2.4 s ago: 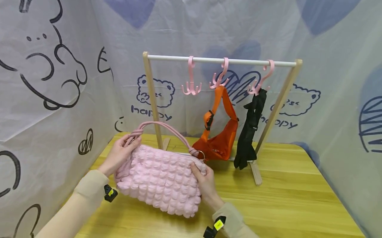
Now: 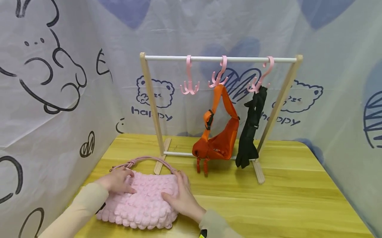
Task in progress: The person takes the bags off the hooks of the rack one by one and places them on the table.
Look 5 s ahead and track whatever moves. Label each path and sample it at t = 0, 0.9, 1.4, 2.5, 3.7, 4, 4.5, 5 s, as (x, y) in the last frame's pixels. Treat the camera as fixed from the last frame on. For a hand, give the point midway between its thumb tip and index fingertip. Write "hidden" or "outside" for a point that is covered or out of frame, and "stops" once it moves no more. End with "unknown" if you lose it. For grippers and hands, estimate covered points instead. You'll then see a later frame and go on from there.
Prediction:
pink puffy handbag: (141, 199) (139, 197) (135, 193) (133, 192) (125, 190) stops
left hand: (137, 181) (135, 181) (129, 178) (128, 178) (161, 150) (172, 144) (187, 139) (196, 136)
right hand: (168, 178) (155, 193) (148, 190) (147, 189) (181, 163) (192, 156) (209, 150) (206, 155)

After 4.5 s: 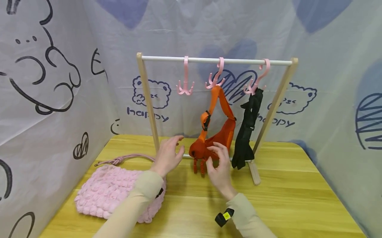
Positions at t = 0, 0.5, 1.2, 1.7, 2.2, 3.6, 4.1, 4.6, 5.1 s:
orange waist bag: (214, 143) (214, 143) (213, 149) (208, 156) (206, 158) stops
left hand: (184, 140) (193, 137) (195, 137) (191, 138) (187, 139) (188, 142) stops
right hand: (206, 152) (202, 157) (198, 161) (194, 166) (199, 154) (206, 92) stops

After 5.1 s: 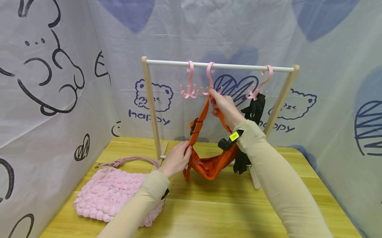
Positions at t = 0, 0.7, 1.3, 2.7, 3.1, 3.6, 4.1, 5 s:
orange waist bag: (210, 164) (208, 158) (209, 157) (212, 158) (217, 157) stops
pink multi-prong hook: (211, 81) (211, 81) (211, 81) (222, 83) stops
left hand: (191, 146) (190, 135) (192, 110) (210, 97) stops
right hand: (207, 97) (207, 97) (207, 95) (214, 96) (216, 96) stops

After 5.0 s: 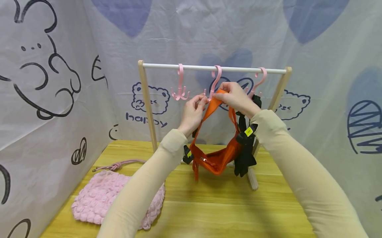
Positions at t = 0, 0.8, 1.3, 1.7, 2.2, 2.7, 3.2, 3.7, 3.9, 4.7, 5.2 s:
orange waist bag: (215, 159) (218, 158) (220, 156) (221, 153) (221, 153) (220, 155) (219, 162) (220, 162) (221, 165) (217, 179) (216, 179)
left hand: (206, 99) (207, 100) (207, 100) (207, 100) (205, 101) (206, 101) (200, 98) (203, 99) (203, 100) (197, 114) (202, 131)
right hand: (213, 97) (214, 96) (213, 96) (214, 96) (214, 98) (212, 104) (212, 111) (218, 114) (219, 117) (216, 132) (215, 131)

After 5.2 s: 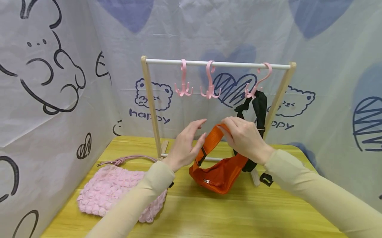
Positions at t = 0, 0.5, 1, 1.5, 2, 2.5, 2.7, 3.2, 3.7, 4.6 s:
orange waist bag: (218, 175) (217, 177) (216, 181) (214, 185) (212, 185) (212, 186) (213, 186) (214, 187) (215, 191) (209, 192)
left hand: (204, 127) (202, 146) (195, 156) (191, 171) (189, 168) (185, 167) (187, 169) (183, 167) (182, 166) (177, 167)
right hand: (218, 127) (218, 125) (218, 125) (218, 131) (218, 131) (222, 135) (223, 139) (223, 152) (222, 165) (224, 190)

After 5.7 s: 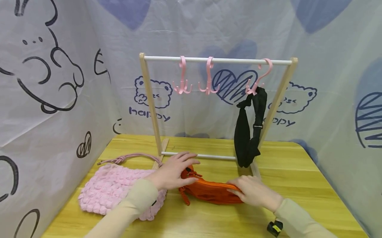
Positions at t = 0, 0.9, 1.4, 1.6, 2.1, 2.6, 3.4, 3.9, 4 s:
orange waist bag: (211, 191) (211, 191) (213, 189) (213, 189) (212, 188) (210, 190) (208, 198) stops
left hand: (198, 168) (191, 181) (189, 177) (188, 175) (184, 173) (182, 172) (176, 177) (177, 172) (176, 171)
right hand: (224, 187) (225, 187) (233, 183) (235, 182) (239, 176) (240, 172) (234, 180) (238, 179) (238, 178)

